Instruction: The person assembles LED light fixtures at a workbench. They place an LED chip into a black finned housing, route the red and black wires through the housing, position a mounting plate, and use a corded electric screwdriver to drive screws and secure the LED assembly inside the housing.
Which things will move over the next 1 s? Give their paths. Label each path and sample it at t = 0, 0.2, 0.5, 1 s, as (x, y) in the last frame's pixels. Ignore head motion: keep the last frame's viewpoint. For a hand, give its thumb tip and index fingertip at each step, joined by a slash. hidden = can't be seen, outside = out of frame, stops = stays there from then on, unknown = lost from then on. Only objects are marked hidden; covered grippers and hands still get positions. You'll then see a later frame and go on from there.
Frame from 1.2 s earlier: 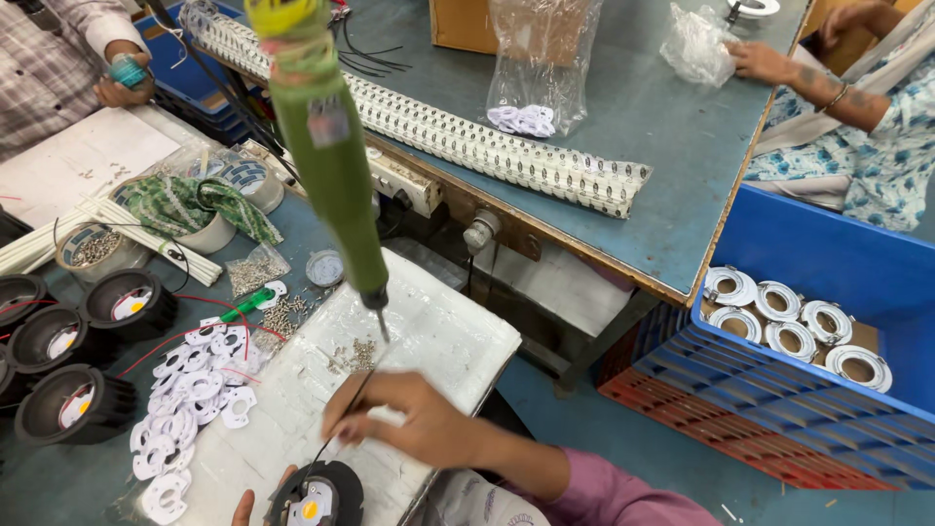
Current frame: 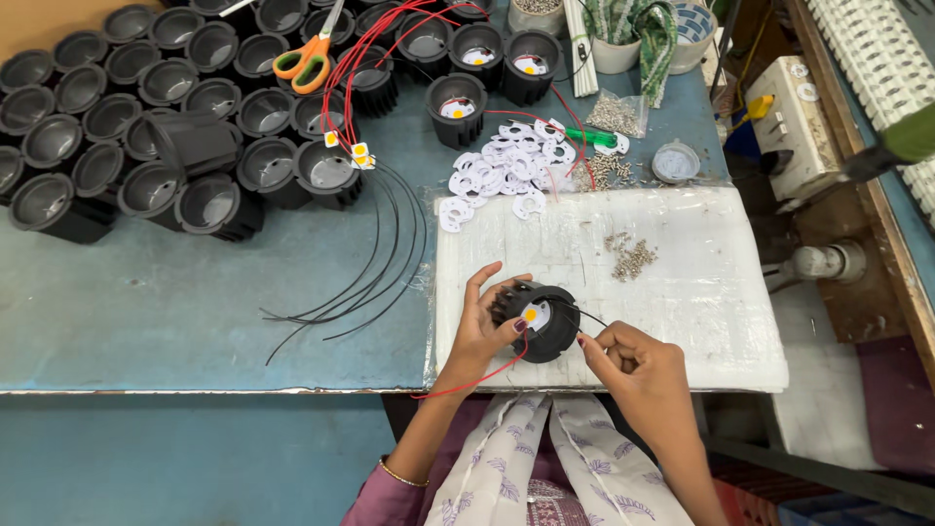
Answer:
black finned housing with wired LED: (538, 321) (540, 324) (552, 314) (562, 308)
left hand: (526, 323)/(502, 263) (536, 334)/(508, 265) (571, 355)/(529, 265) (581, 349)/(548, 273)
right hand: (585, 344)/(595, 365) (574, 339)/(583, 354) (587, 319)/(593, 325) (591, 307)/(587, 302)

